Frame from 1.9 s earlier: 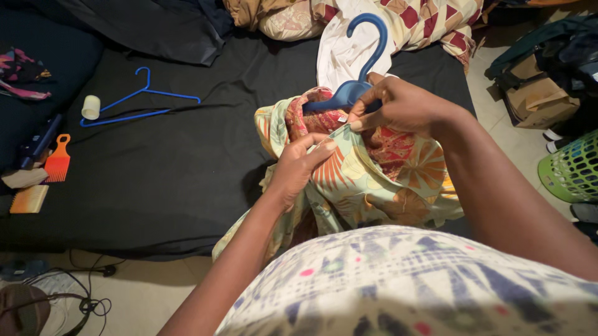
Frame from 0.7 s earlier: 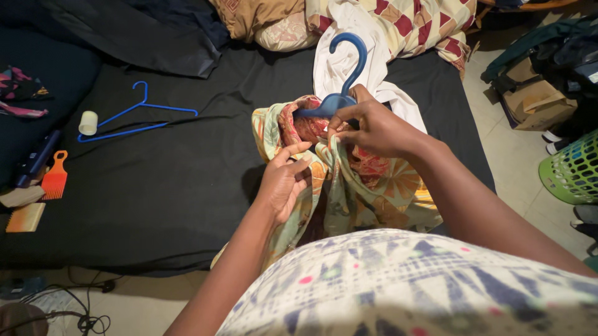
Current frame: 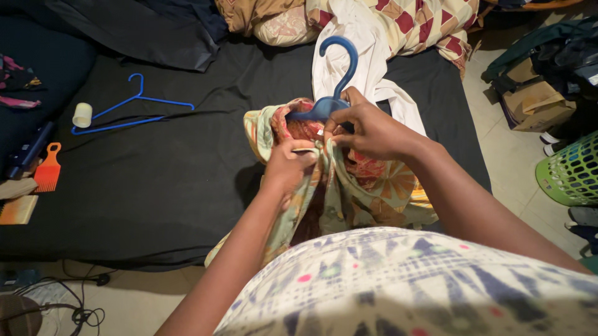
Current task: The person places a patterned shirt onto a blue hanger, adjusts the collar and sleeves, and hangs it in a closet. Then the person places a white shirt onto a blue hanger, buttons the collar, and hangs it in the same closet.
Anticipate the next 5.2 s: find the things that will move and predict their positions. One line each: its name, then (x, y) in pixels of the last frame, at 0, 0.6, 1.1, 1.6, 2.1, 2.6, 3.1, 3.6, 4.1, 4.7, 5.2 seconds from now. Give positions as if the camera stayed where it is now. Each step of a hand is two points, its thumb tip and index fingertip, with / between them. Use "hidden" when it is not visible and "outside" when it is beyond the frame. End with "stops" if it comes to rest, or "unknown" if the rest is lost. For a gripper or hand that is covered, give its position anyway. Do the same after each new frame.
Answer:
thick dark blue hanger: (326, 106) (315, 119) (314, 114) (313, 113) (307, 117) (312, 105) (315, 100) (314, 103) (317, 97) (316, 104) (325, 103)
left hand: (315, 157)/(313, 146) (323, 166)/(327, 152) (327, 170)/(329, 160) (325, 164)/(321, 159) (296, 136)/(293, 134) (302, 142)/(305, 131) (306, 141)/(308, 134) (308, 139)/(311, 138) (322, 140)/(324, 135) (314, 150)/(313, 140) (318, 151)/(318, 142)
right hand: (332, 146)/(329, 138) (327, 155)/(326, 148) (326, 149)/(324, 143) (323, 150)/(320, 143) (319, 148)/(316, 141) (319, 140)/(320, 130) (321, 134)/(322, 124) (320, 135)/(323, 127) (322, 130)/(322, 122) (317, 140)/(318, 130) (322, 137)/(327, 132)

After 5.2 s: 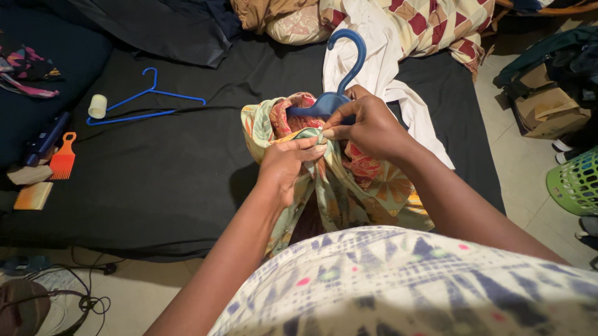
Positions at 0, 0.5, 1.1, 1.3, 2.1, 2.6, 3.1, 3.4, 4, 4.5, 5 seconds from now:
green leaf-patterned shirt with red collar: (335, 182) (334, 182) (329, 165) (328, 174) (297, 218) (204, 281) outside outside outside outside outside
thick dark blue hanger: (329, 103) (328, 106) (390, 45) (377, 55) (226, 152) (93, 184) outside outside hidden hidden hidden
left hand: (321, 150)/(321, 141) (315, 148)/(322, 148) (310, 236)/(303, 236) (293, 198)/(275, 187) (169, 202)/(151, 182) outside unknown
right hand: (325, 137)/(330, 131) (324, 139)/(328, 131) (384, 61)/(409, 12) (381, 64)/(413, 24) (238, 135)/(223, 114) (100, 143)/(69, 125) outside outside unknown

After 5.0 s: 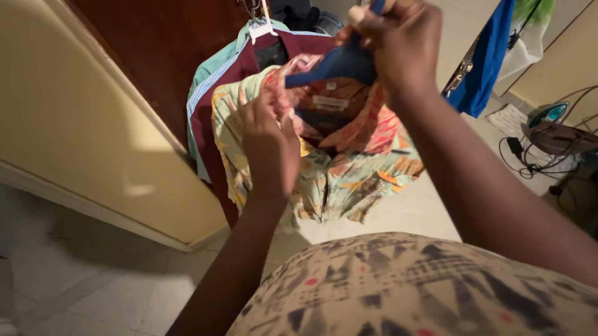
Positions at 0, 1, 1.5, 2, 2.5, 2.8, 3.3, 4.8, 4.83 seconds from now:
green leaf-patterned shirt with red collar: (318, 159) (311, 179) (307, 172) (317, 183) (312, 192) (289, 182) (282, 160) (269, 164) (269, 165)
thick dark blue hanger: (344, 65) (335, 77) (324, 74) (317, 107) (321, 107) (292, 86) (277, 48) (279, 78) (279, 78)
left hand: (284, 115)/(269, 97) (279, 111)/(279, 104) (279, 139)/(270, 145) (197, 147)/(197, 149) (261, 156)/(250, 145) (235, 138)/(220, 125) (220, 106)/(210, 95) (204, 182)/(203, 171) (204, 184)/(203, 171)
right hand: (355, 12)/(359, 22) (350, 24)/(352, 30) (329, 26)/(330, 32) (318, 55)/(319, 58) (327, 53)/(323, 58) (318, 70)/(318, 69) (319, 74)/(326, 65) (367, 124)/(366, 79) (368, 128)/(368, 81)

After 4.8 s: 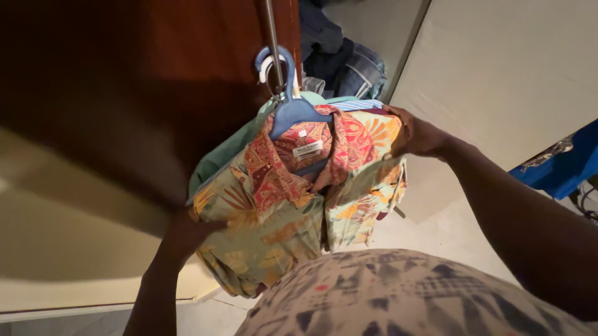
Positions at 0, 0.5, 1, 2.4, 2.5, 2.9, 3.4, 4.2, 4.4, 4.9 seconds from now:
green leaf-patterned shirt with red collar: (299, 201) (286, 196) (275, 198) (285, 190) (285, 190) hidden hidden hidden hidden hidden
left hand: (224, 223)/(221, 209) (202, 235)/(190, 231) (169, 288)/(166, 296) unknown
right hand: (389, 156)/(384, 110) (388, 159)/(401, 154) (401, 156)/(413, 161) outside outside outside outside unknown

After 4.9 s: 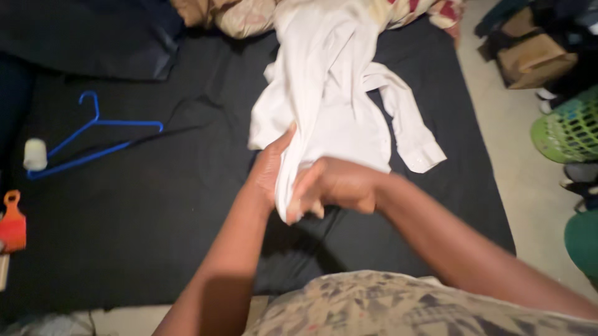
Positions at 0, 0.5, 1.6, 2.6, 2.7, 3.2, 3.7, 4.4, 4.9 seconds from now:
white long-sleeved shirt: (327, 103) (316, 184) (267, 184) (224, 275) (212, 260) (222, 244) (193, 257) (216, 264) (199, 282)
left hand: (289, 137)/(300, 143) (305, 218)/(312, 207) (191, 129)/(213, 115) (89, 137)/(131, 149) (30, 133)/(82, 147) (6, 152)/(48, 154) outside (45, 236)/(82, 221) (90, 248)/(63, 212)
right hand: (302, 202)/(298, 202) (331, 148)/(343, 137) (329, 224)/(307, 219) (235, 173)/(245, 166) (258, 167)/(265, 157) (316, 113)/(321, 121) (335, 139)/(342, 139) (358, 105)/(343, 107) (343, 166)/(329, 140)

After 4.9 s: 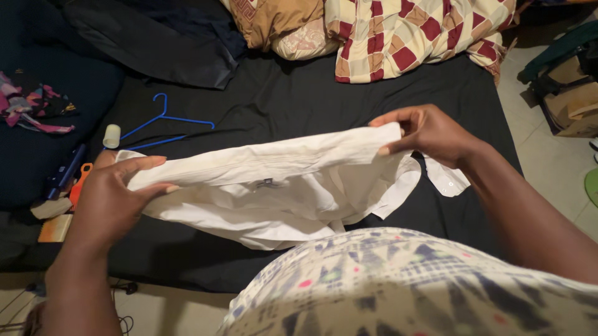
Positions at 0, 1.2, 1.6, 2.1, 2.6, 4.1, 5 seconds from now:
white long-sleeved shirt: (280, 185) (280, 183) (277, 173) (311, 181) (266, 177) (205, 175) (216, 189)
thin bright blue hanger: (163, 127) (163, 127) (163, 127) (163, 127) (163, 127) (174, 107) (183, 82)
left hand: (174, 189)/(159, 159) (131, 144)/(141, 135) (154, 167)/(157, 165) (216, 176)/(224, 173) (124, 173)/(129, 172) (116, 181)/(117, 184) (94, 159)/(102, 155)
right hand: (382, 150)/(371, 130) (364, 172)/(347, 158) (357, 109)/(354, 109) (249, 200)/(251, 166) (198, 160)/(199, 159) (214, 98)/(216, 98) (234, 103)/(226, 102)

